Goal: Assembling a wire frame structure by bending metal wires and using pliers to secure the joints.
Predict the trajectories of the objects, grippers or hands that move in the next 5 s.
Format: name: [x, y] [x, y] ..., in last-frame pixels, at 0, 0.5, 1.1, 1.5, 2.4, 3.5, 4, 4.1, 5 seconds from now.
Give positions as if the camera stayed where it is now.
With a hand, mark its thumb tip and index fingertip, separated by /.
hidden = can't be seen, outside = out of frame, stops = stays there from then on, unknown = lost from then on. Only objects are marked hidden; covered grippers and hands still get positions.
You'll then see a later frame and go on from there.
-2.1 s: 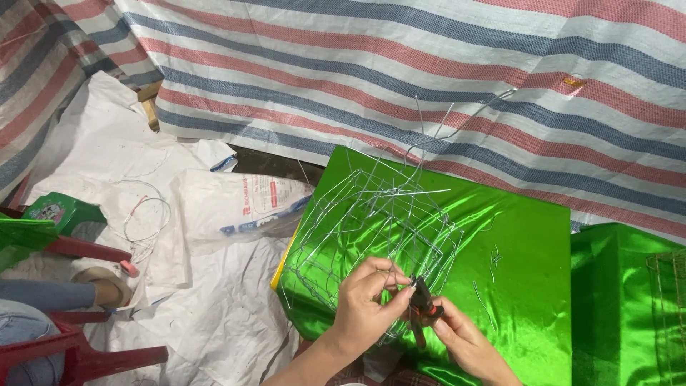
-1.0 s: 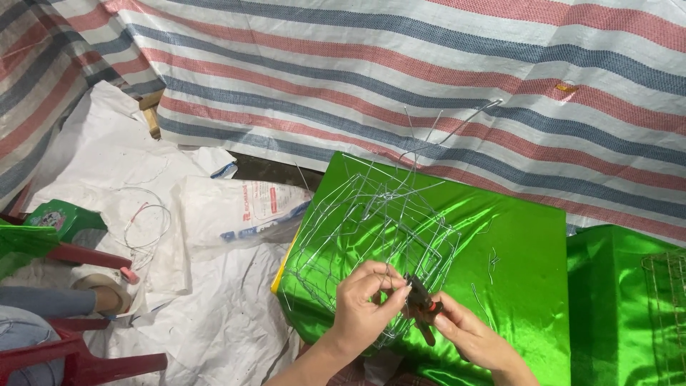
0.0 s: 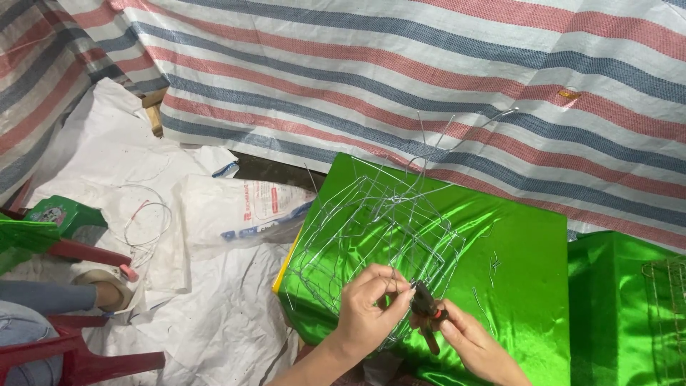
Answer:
right hand: [439, 325]/[414, 313] [437, 323]/[417, 322] [431, 325]/[411, 316] [429, 324]/[414, 323] [430, 325]/[416, 328] stops

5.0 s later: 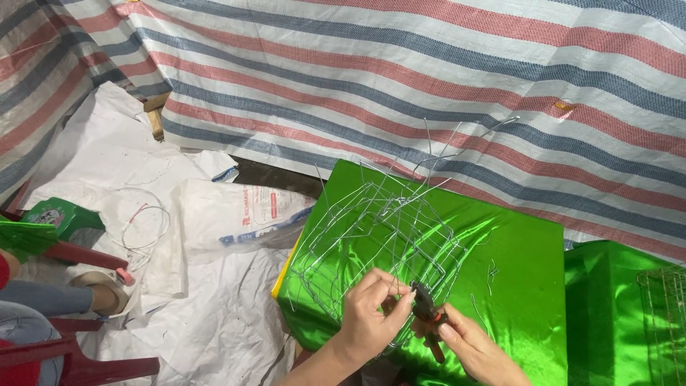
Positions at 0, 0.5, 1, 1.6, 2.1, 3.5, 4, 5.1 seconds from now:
red and black pliers: [430, 316] [433, 316] [438, 321] [480, 324] [487, 304] [470, 278] [468, 280] [458, 276]
silver wire cage frame: [381, 256] [380, 256] [381, 256] [378, 248] [376, 246] [376, 244] [373, 245] [370, 247]
left hand: [408, 292]/[405, 293] [408, 291]/[405, 294] [412, 296]/[406, 291] [416, 298]/[399, 268] [414, 301]/[401, 289] [423, 310]/[411, 304] [423, 279]/[412, 271] [420, 285]/[407, 271]
right hand: [436, 328]/[417, 332] [434, 327]/[424, 336] [442, 333]/[426, 339] [476, 356]/[497, 341] [491, 299]/[501, 318] [481, 278]/[491, 295] [484, 285]/[490, 301] [462, 284]/[455, 251]

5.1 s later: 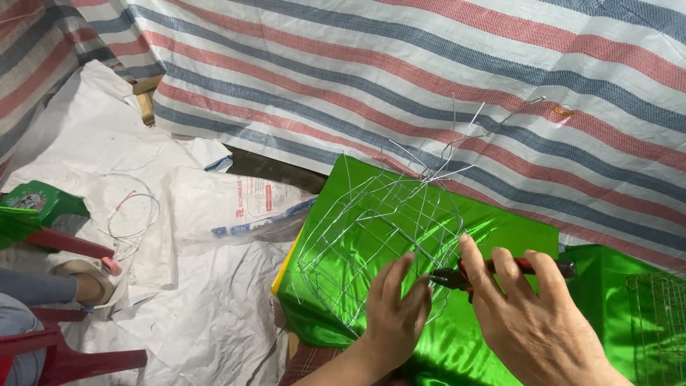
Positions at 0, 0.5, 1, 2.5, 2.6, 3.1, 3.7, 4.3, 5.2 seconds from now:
red and black pliers: [478, 280] [476, 275] [479, 279] [469, 291] [469, 292] [469, 300] stops
left hand: [432, 286]/[424, 272] [434, 291]/[428, 286] [437, 295]/[431, 285] [432, 297]/[423, 296] [430, 296]/[424, 286] [433, 293]/[428, 287] [430, 296]/[419, 284] [429, 295]/[424, 288] [431, 292]/[426, 287]
right hand: [482, 288]/[474, 254] [479, 276]/[478, 253] [482, 279]/[481, 253] [463, 309]/[471, 280] [461, 316]/[465, 278] [468, 312]/[470, 272] [468, 306]/[478, 286] [459, 298]/[482, 311] [478, 310]/[478, 279]

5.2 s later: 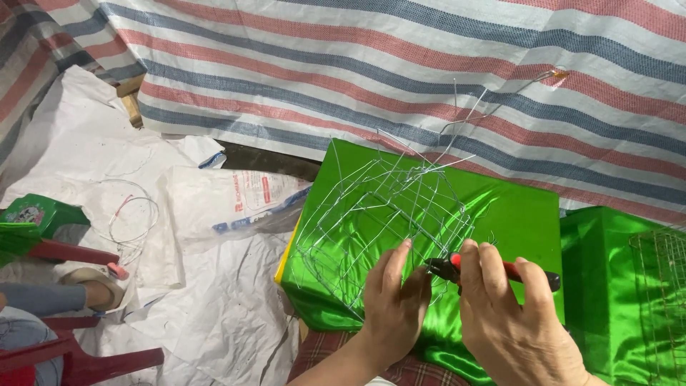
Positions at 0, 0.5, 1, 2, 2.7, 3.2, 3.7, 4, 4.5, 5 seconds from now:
red and black pliers: [468, 276] [473, 279] [466, 282] [467, 288] [465, 288] [467, 294] [468, 298] [465, 297] [467, 292] [469, 290]
left hand: [430, 269]/[423, 264] [432, 272]/[420, 273] [430, 271]/[422, 274] [419, 277]/[410, 281] [418, 272]/[425, 273] [454, 298]/[468, 269] [463, 291]/[469, 267] [456, 291]/[466, 276] [457, 298]/[463, 270] [457, 295]/[464, 277]
right hand: [477, 283]/[475, 252] [476, 287]/[474, 251] [465, 299]/[462, 256] [465, 293]/[470, 274] [453, 284]/[485, 282] [465, 302]/[472, 294] [463, 303]/[465, 303] [461, 301]/[461, 297] [466, 299]/[464, 260] [496, 284]/[512, 281]

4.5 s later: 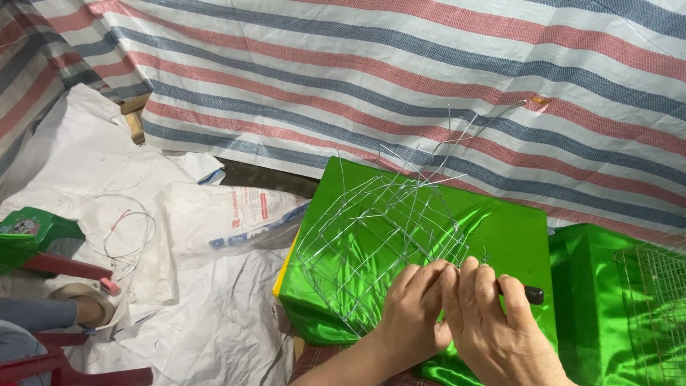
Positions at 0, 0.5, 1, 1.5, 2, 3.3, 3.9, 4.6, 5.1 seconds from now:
red and black pliers: [459, 294] [461, 293] [458, 290] [459, 290] [455, 289] [545, 313] [532, 319] [517, 314] [521, 314]
silver wire cage frame: [383, 251] [383, 251] [384, 248] [385, 248] [387, 249] [396, 245] [408, 245] [395, 242] [392, 243]
left hand: [449, 302]/[454, 273] [450, 297]/[455, 279] [418, 315]/[391, 291] [411, 311]/[390, 287] [420, 298]/[406, 277] [419, 280]/[415, 267] [413, 285]/[403, 269] [416, 288]/[403, 266] [405, 290]/[407, 269]
right hand: [458, 301]/[455, 264] [485, 286]/[499, 284] [479, 280]/[502, 281] [463, 283]/[502, 288] [462, 281]/[500, 291] [545, 345]/[547, 316] [518, 327]/[541, 325] [503, 321]/[527, 324] [482, 267]/[490, 248]

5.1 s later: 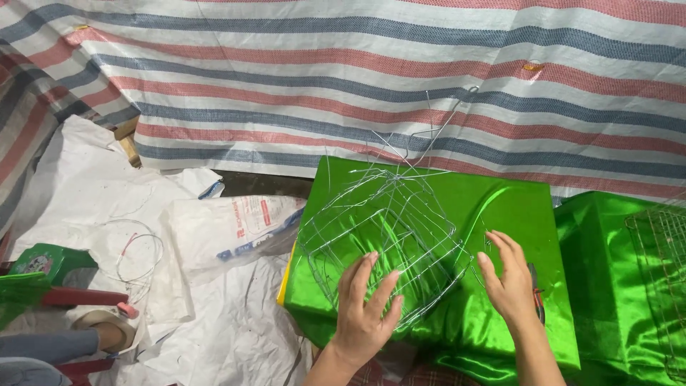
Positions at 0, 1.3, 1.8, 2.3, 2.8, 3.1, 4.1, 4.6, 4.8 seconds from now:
left hand: [401, 290]/[397, 271] [400, 259]/[392, 243] [392, 245]/[390, 242] [389, 262]/[380, 239] [373, 273]/[369, 247] [368, 266]/[366, 256] [373, 263]/[375, 254] [367, 262]/[369, 253] [364, 259]/[367, 251]
right hand: [481, 255]/[489, 233] [414, 255]/[428, 248] [411, 241]/[416, 243] [428, 243]/[430, 243] [428, 244]/[429, 246] [428, 245]/[429, 246] [450, 275]/[453, 254] [439, 286]/[444, 260] [422, 284]/[441, 263]

